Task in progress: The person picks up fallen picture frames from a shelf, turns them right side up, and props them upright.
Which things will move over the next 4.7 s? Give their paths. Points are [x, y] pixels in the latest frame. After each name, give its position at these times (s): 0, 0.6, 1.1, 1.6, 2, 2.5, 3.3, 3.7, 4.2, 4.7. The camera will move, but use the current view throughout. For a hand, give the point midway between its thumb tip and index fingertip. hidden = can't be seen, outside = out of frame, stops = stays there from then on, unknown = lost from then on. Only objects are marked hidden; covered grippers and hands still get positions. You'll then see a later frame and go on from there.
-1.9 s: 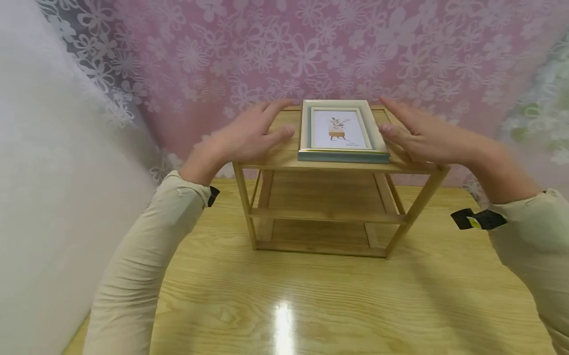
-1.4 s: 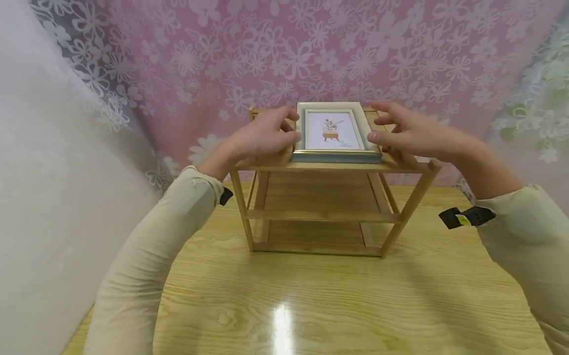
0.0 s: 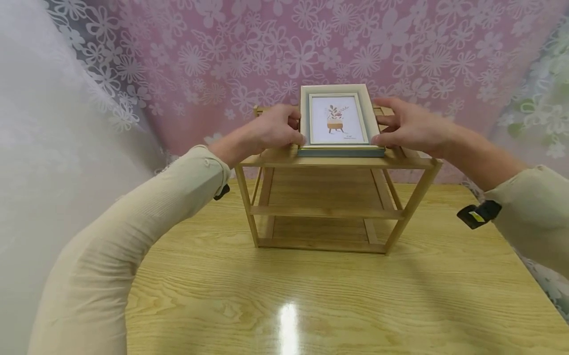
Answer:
cream and blue picture frame with plant print: [338, 119] [337, 106] [339, 99] [342, 93] [342, 88] stops
left hand: [313, 134] [307, 119] [309, 116] [307, 112] [304, 110] [305, 112] [305, 112] [306, 113] [307, 116] [311, 115]
right hand: [376, 118] [380, 113] [381, 108] [385, 104] [386, 98] [389, 99] [390, 95] [389, 92] [386, 87] [384, 84]

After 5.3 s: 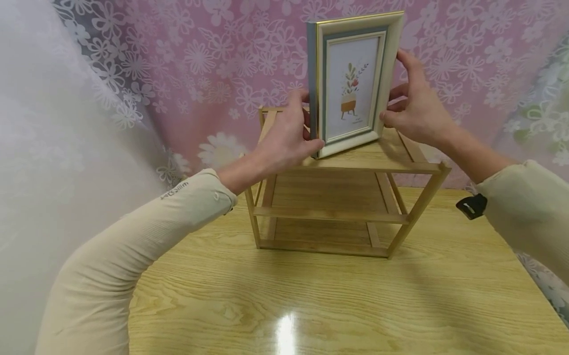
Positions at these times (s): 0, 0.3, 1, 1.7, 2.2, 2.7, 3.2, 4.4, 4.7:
left hand: [325, 120] [327, 120] [328, 116] [334, 101] [337, 97] [344, 98] [344, 98] [334, 114] [340, 121]
right hand: [390, 86] [386, 88] [385, 88] [388, 75] [389, 69] [389, 69] [392, 61] [339, 42] [345, 43]

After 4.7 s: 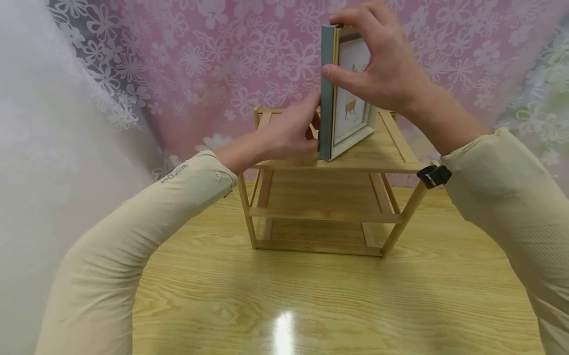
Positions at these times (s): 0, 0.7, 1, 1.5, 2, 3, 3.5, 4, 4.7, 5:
cream and blue picture frame with plant print: [350, 88] [356, 90] [357, 90] [358, 90] [355, 91] [351, 97] [352, 98] stops
right hand: [335, 46] [347, 48] [350, 49] [354, 50] [352, 51] [341, 55] [342, 57] [345, 59] stops

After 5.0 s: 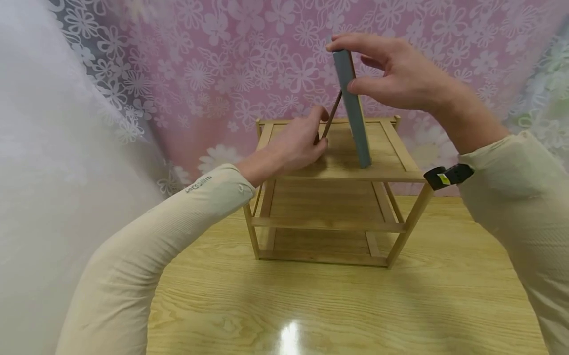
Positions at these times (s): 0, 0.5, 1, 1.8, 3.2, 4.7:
left hand: [333, 129] [335, 122] [334, 123] [334, 120] [322, 128] [339, 101]
right hand: [345, 69] [345, 70] [343, 71] [336, 68] [327, 66] [374, 26]

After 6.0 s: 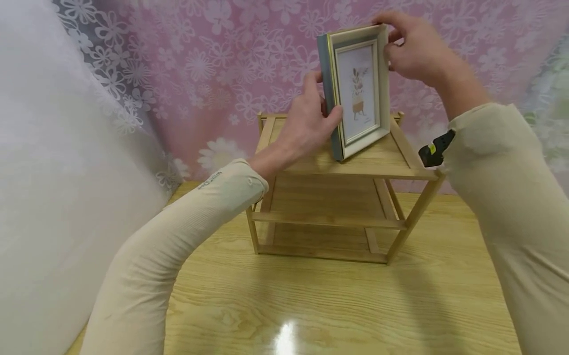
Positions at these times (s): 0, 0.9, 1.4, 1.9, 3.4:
left hand: [340, 91] [333, 90] [329, 91] [326, 86] [321, 88]
right hand: [385, 34] [393, 36] [394, 39] [398, 40] [401, 46]

